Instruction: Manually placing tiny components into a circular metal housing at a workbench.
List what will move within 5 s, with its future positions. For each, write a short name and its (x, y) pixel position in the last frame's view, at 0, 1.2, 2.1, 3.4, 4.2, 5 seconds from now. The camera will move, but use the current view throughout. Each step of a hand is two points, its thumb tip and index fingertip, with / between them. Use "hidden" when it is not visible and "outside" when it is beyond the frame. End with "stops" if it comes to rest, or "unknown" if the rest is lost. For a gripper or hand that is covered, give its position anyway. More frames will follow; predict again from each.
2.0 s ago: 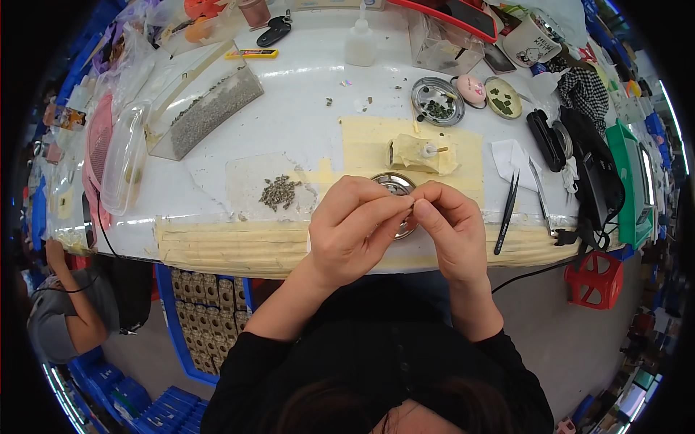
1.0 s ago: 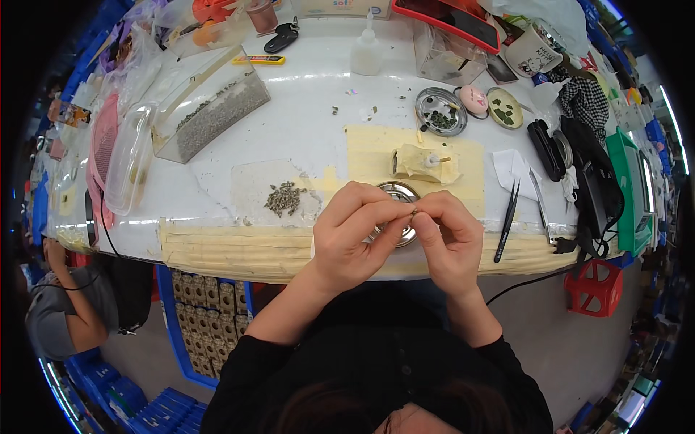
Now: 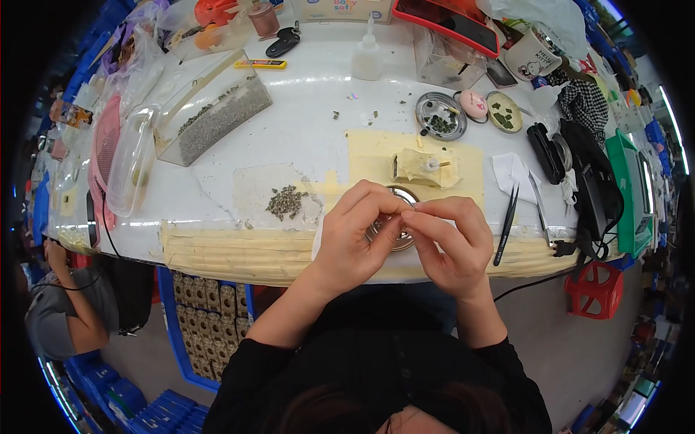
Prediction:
tiny metal component: hidden (407, 210) (416, 215) (415, 217) (418, 226) (417, 223)
right hand: (413, 226)/(410, 211) (419, 218)/(410, 208) (412, 224)/(409, 213) (422, 215)/(414, 212) (422, 224)/(411, 220) (416, 227)/(413, 220)

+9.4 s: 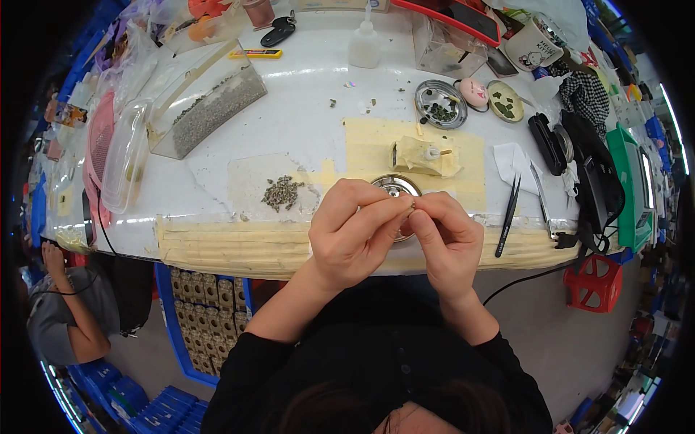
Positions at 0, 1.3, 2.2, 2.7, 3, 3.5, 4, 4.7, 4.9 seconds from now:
tiny metal component: hidden hidden (321, 181) (398, 219) (402, 220) (402, 231) (400, 219) (398, 214) (397, 213)
left hand: (400, 209)/(405, 197) (286, 191)/(284, 181) (314, 190)/(314, 182) (388, 225)/(398, 210) (390, 227)/(399, 209) (392, 236)/(402, 218) (387, 222)/(389, 213) (387, 214)/(387, 206) (387, 215)/(388, 205)
right hand: (410, 218)/(404, 200) (435, 194)/(432, 186) (430, 200)/(427, 192) (400, 229)/(397, 221) (401, 229)/(404, 222) (405, 233)/(402, 231) (410, 228)/(407, 220) (412, 232)/(402, 212) (413, 231)/(403, 211)

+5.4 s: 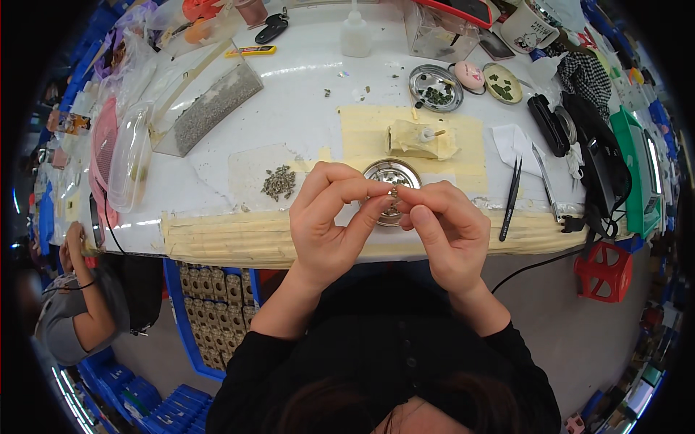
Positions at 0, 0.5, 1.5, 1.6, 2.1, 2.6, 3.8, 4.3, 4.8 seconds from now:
tiny metal component: hidden hidden hidden hidden (284, 170) (384, 180) (394, 188) stops
left hand: (384, 199)/(382, 187) (387, 197)/(385, 179) (280, 189)/(276, 183) (286, 193)/(283, 189) (278, 174)/(275, 172) (366, 175)/(370, 170) (387, 196)/(389, 182) (385, 202)/(386, 185) (390, 203)/(388, 186)
right hand: (410, 212)/(400, 191) (406, 211)/(401, 189) (444, 185)/(440, 173) (442, 185)/(438, 174) (440, 186)/(436, 176) (393, 189)/(397, 177) (401, 185)/(408, 182) (398, 190)/(407, 187) (397, 194)/(404, 190)

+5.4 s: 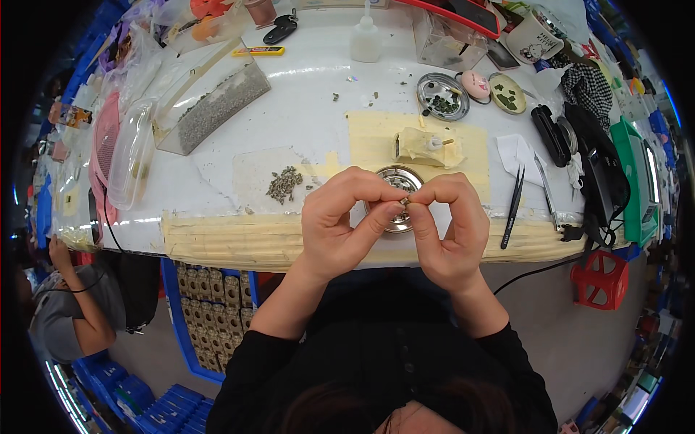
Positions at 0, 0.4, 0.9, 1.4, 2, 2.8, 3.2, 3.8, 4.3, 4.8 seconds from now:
tiny metal component: (405, 201) (411, 201) (409, 202) (406, 204) (395, 193) (401, 199) (402, 192) (400, 186) (408, 200) (408, 202)
left hand: (398, 207)/(399, 192) (400, 206)/(404, 189) (398, 206)/(402, 192) (397, 210)/(399, 197) (389, 202)/(388, 188) (392, 206)/(398, 196) (394, 203)/(398, 189) (391, 193)/(392, 174) (402, 209)/(406, 191) (400, 212)/(402, 199)
right hand: (408, 201)/(418, 198) (413, 201)/(422, 198) (412, 201)/(420, 197) (409, 203)/(408, 202) (401, 208)/(401, 191) (408, 205)/(405, 188) (407, 199)/(411, 179) (412, 199)/(408, 175) (415, 202)/(419, 194) (413, 201)/(417, 196)

